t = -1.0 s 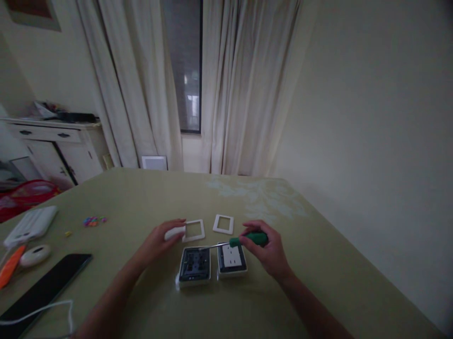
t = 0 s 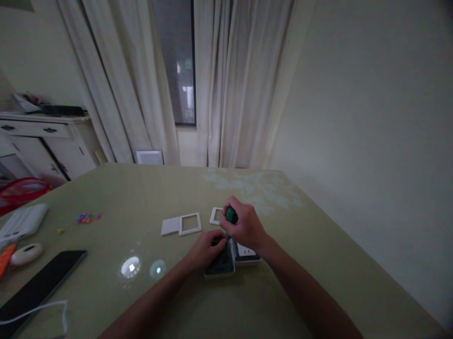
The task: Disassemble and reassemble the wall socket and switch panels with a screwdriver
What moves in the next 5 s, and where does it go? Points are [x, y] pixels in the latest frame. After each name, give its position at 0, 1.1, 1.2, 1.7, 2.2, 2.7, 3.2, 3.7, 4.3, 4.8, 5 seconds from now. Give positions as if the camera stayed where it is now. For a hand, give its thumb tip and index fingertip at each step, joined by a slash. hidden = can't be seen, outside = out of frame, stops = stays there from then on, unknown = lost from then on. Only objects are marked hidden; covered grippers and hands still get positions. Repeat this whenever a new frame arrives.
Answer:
white switch back box: [220, 274] [214, 280] stops
right hand: [223, 215]/[225, 214] [222, 217]/[224, 215] [222, 220]/[223, 217] [214, 223]/[219, 222] [218, 226]/[221, 224] [221, 230]/[216, 226] [223, 223]/[225, 218] [222, 229]/[221, 227] [222, 226]/[220, 220] [221, 224]/[218, 221] [219, 223]/[228, 220]

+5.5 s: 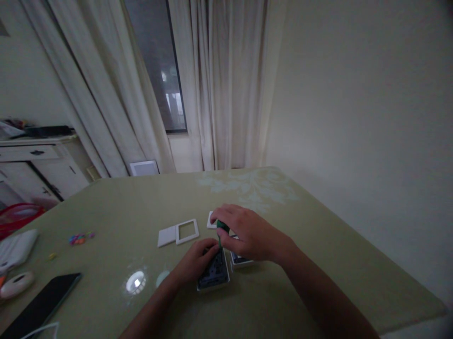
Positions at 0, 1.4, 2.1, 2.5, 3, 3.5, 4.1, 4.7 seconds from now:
green-handled screwdriver: [222, 229] [220, 229] [220, 229] [219, 228] [220, 227] [221, 228] [220, 224] [206, 231]
left hand: [221, 245]/[222, 253] [226, 253]/[223, 254] [226, 254]/[223, 252] [225, 253]/[220, 248] [226, 252]/[227, 254] [224, 251]/[220, 251] [216, 241]/[217, 239] [201, 257]/[209, 252]
right hand: [214, 232]/[212, 227] [208, 236]/[211, 227] [209, 237]/[211, 225] [210, 236]/[209, 223] [209, 235]/[206, 216] [210, 236]/[205, 214] [211, 229]/[206, 212] [197, 239]/[191, 222]

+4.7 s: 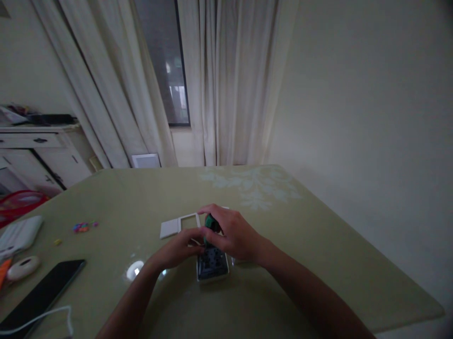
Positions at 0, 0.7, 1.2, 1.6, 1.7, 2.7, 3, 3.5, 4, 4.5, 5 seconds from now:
green-handled screwdriver: [210, 225] [211, 227] [210, 230] [210, 234] [210, 234] [215, 239] [215, 237] [211, 239] [214, 233] [212, 234] [212, 236]
dark switch module: [212, 262] [212, 262] [212, 262] [220, 267] [220, 269] [224, 274] stops
white switch back box: [214, 278] [214, 278] [214, 278] [224, 280] [223, 283] [226, 290] stops
left hand: [203, 250]/[212, 245] [208, 250]/[210, 248] [207, 250]/[208, 250] [214, 252]/[211, 253] [215, 252]/[211, 255] [212, 255]/[212, 260] [210, 295]/[221, 254] [216, 300]/[230, 255] [214, 300]/[227, 250] [215, 299]/[228, 255] [214, 298]/[227, 251]
right hand: [201, 232]/[196, 215] [203, 234]/[195, 217] [200, 234]/[205, 227] [201, 243]/[200, 232] [198, 242]/[203, 231] [198, 246]/[211, 238] [197, 243]/[210, 233] [199, 247]/[202, 236] [202, 240]/[206, 229] [199, 242]/[203, 232] [204, 243]/[200, 236]

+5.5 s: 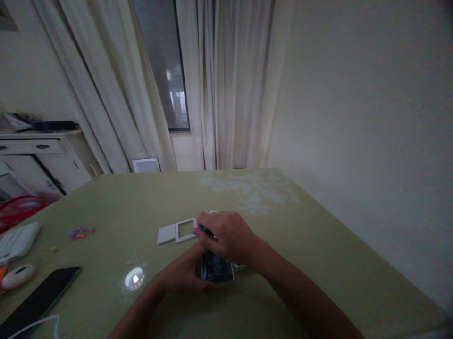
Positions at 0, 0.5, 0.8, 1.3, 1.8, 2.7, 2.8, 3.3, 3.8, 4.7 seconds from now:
green-handled screwdriver: [206, 232] [204, 232] [206, 228] [203, 229] [208, 226] [209, 226] [209, 228] [210, 228] [209, 228] [211, 224]
left hand: [211, 289]/[219, 248] [212, 289]/[218, 248] [211, 281]/[215, 242] [211, 259]/[207, 250] [211, 252]/[211, 248] [212, 250]/[211, 253] [214, 251]/[209, 250] [216, 251]/[211, 249] [215, 249]/[209, 247] [218, 284]/[222, 244]
right hand: [195, 235]/[201, 231] [194, 236]/[193, 226] [203, 232]/[191, 221] [196, 238]/[189, 218] [197, 232]/[192, 212] [198, 233]/[194, 213] [197, 234]/[193, 214] [196, 235]/[192, 213] [195, 236]/[193, 213] [197, 228]/[196, 209]

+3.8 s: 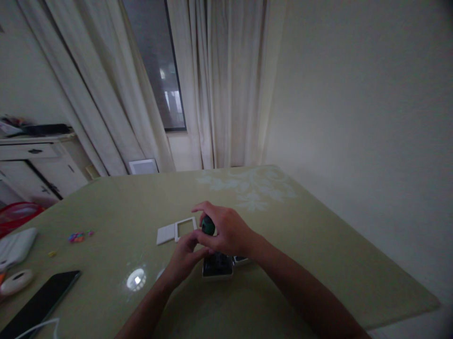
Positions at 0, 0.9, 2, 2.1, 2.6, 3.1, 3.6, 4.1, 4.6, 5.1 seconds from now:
green-handled screwdriver: [207, 227] [210, 222] [235, 202] [235, 201] [218, 216] [214, 215] [220, 245] [235, 248] hidden hidden
dark switch module: [217, 264] [217, 261] [210, 245] [209, 243] [206, 236] [198, 224] [185, 236] [180, 235] [191, 241] [192, 235]
left hand: [215, 248]/[209, 246] [219, 281]/[221, 243] [210, 259]/[208, 231] [210, 256]/[207, 229] [208, 248]/[202, 221] [182, 221]/[192, 213] [176, 228]/[192, 213] [176, 231]/[188, 215] [186, 230]/[194, 218] [187, 228]/[193, 218]
right hand: [194, 235]/[191, 212] [196, 228]/[194, 208] [223, 199]/[221, 184] [224, 200]/[219, 186] [206, 224]/[207, 224] [202, 218]/[204, 216] [179, 258]/[180, 260] [191, 252]/[183, 243] [197, 252]/[187, 226] [194, 250]/[192, 224]

